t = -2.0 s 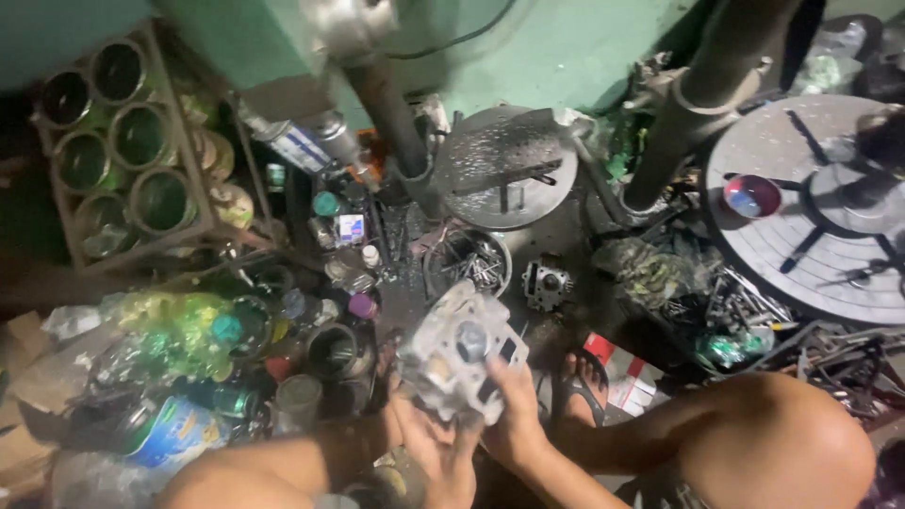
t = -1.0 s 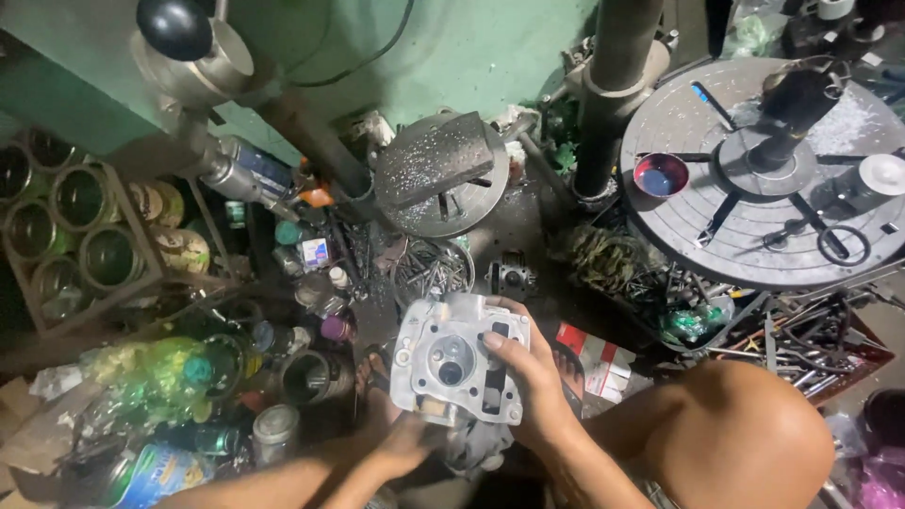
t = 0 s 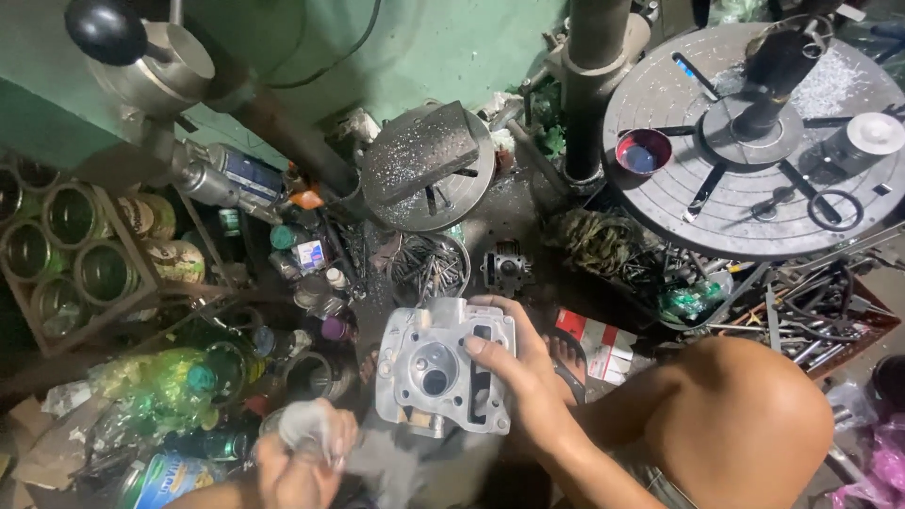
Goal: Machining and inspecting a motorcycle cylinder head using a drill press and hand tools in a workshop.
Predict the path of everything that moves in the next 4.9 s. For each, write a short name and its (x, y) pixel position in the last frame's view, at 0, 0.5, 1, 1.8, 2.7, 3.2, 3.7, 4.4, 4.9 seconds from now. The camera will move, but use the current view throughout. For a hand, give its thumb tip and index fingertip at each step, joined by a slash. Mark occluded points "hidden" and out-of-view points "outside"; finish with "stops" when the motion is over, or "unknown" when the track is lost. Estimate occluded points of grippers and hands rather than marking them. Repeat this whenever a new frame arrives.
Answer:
silver motorcycle cylinder head: hidden hidden hidden hidden hidden hidden (499, 359) (426, 373) (436, 369)
grey cloth rag: (339, 450) (325, 402) (464, 476) (456, 487) (420, 459) (413, 430) (408, 381) (438, 346) (385, 364)
left hand: (319, 442)/(334, 434) (401, 447)/(401, 427) (428, 459)/(413, 448) (492, 484)/(460, 486) (440, 451)/(392, 453) (432, 417)/(407, 402) (407, 363)/(411, 360) (405, 366)/(398, 361) (336, 361)/(341, 352)
right hand: (471, 341)/(470, 308) (445, 373)/(468, 308) (472, 365)/(470, 297) (501, 354)/(437, 321) (505, 379)/(471, 297) (481, 354)/(475, 287) (479, 324)/(498, 278) (468, 358)/(494, 333) (487, 351)/(515, 326)

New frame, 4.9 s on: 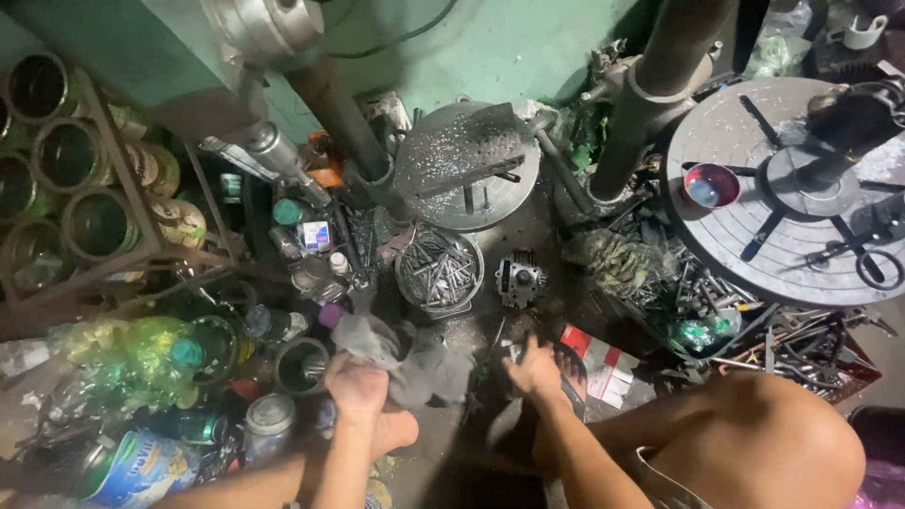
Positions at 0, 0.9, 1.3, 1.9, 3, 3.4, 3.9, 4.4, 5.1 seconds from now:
grey cloth rag: (403, 361) (424, 343) (419, 373) (416, 380) (423, 379) (417, 357) (423, 366) stops
metal engine valve: hidden hidden (405, 368) (420, 380) (436, 361) (437, 360) (438, 358) (439, 357) (440, 370)
left hand: (351, 351)/(357, 342) (384, 333)/(395, 320) (377, 336)/(389, 321) (374, 345)/(381, 332) (404, 344)/(411, 321) (407, 349)/(410, 343) (402, 374)/(408, 380) (405, 379)/(398, 390) (379, 378)/(381, 390)
right hand: (503, 359)/(531, 337) (419, 300)/(422, 334) (415, 357)/(415, 397) (424, 380)/(418, 397) (453, 376)/(437, 362) (415, 384)/(429, 334) (440, 374)/(424, 342) (457, 390)/(434, 355) (429, 403)/(432, 370)

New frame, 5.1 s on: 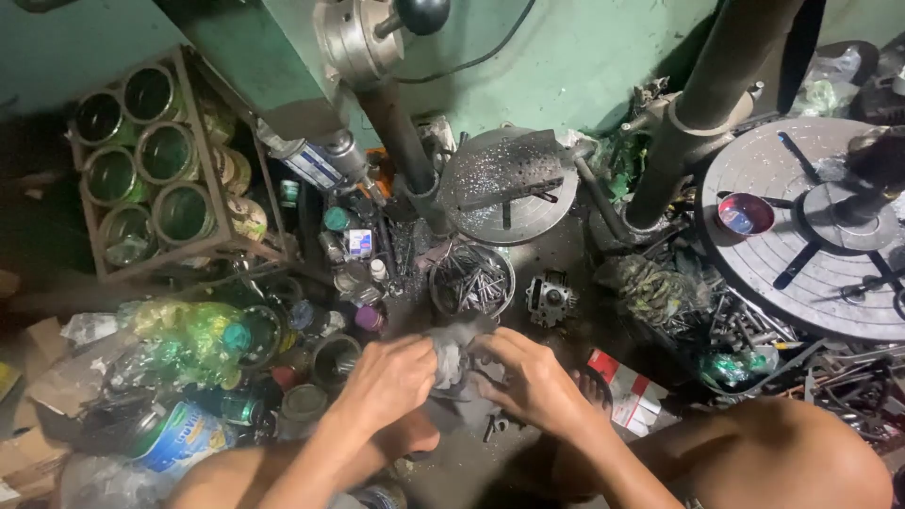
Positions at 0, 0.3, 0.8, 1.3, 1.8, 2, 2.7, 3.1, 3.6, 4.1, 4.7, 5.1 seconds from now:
grey cloth rag: (452, 368) (456, 375) (451, 374) (462, 332) (461, 329) (445, 330) stops
metal engine valve: (477, 355) (478, 359) (505, 340) (500, 353) (478, 341) hidden hidden hidden (403, 242) (373, 231) stops
small brown abrasive block: hidden hidden hidden hidden hidden hidden hidden (346, 231) (282, 254) (306, 240) stops
left hand: (418, 363)/(419, 373) (425, 358)/(421, 368) (396, 338)/(406, 343) (439, 391)/(469, 285) (447, 306)/(462, 283) (416, 280)/(439, 257) (363, 207)/(353, 207) (349, 220)/(349, 212) (285, 269)/(282, 243) (305, 266)/(303, 234) stops
right hand: (466, 381)/(471, 352) (475, 377)/(479, 354) (506, 359)/(505, 333) (493, 369)/(489, 342) (468, 352)/(472, 328) (484, 330)/(494, 303) (477, 300)/(487, 281) (451, 297)/(457, 283) (399, 252)/(406, 239) (370, 237)/(377, 225) stops

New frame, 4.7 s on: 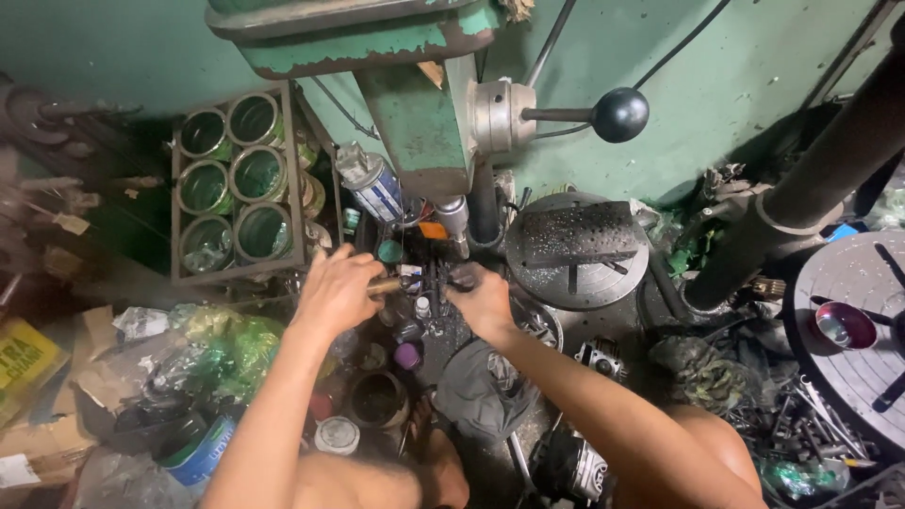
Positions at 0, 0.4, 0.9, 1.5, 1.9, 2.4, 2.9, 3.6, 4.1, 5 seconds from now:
silver motorcycle cylinder head: (574, 468) (574, 468) (574, 468) (574, 468) (583, 463) (576, 460) (557, 422) (548, 407) stops
metal engine valve: (447, 281) (449, 278) (457, 279) (549, 296) (631, 305) (626, 320) (619, 343) (588, 397) (583, 399) (563, 403)
left hand: (378, 310)/(380, 283) (378, 308)/(379, 278) (375, 307)/(376, 276) (465, 375)/(464, 362) (566, 446)/(593, 470) (562, 455)/(573, 464) (542, 429)/(553, 422) (524, 406)/(531, 382) (525, 407)/(526, 387) (526, 410)/(520, 385)
right hand: (442, 291)/(452, 278) (444, 289)/(454, 276) (453, 292)/(460, 280) (551, 299)/(557, 284) (635, 308)/(638, 294) (654, 326)/(651, 310) (629, 358)/(629, 328) (600, 426)/(592, 392) (591, 417)/(582, 396) (569, 424)/(576, 407)

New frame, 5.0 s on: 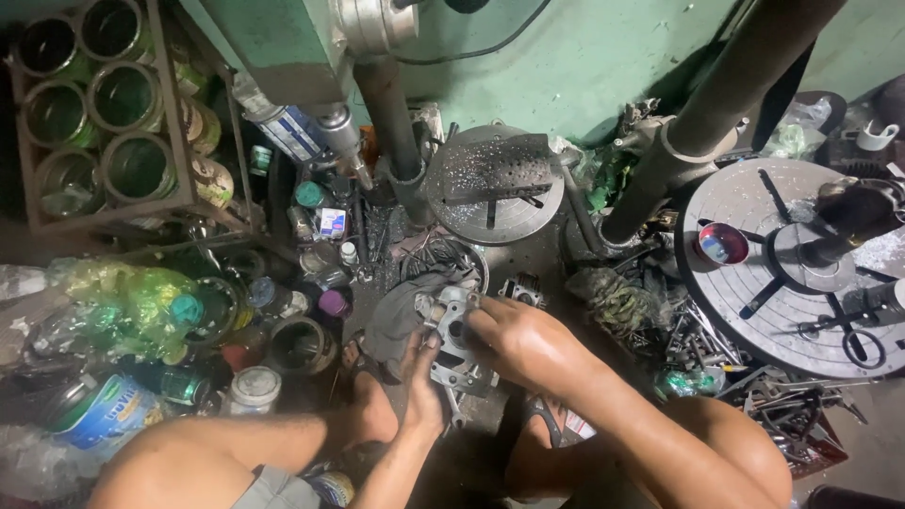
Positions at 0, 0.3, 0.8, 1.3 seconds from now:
left hand: (433, 341)/(432, 319) (430, 341)/(418, 319) stops
right hand: (470, 349)/(476, 332) (466, 340)/(472, 334) (474, 337)/(468, 333) (472, 340)/(458, 326)

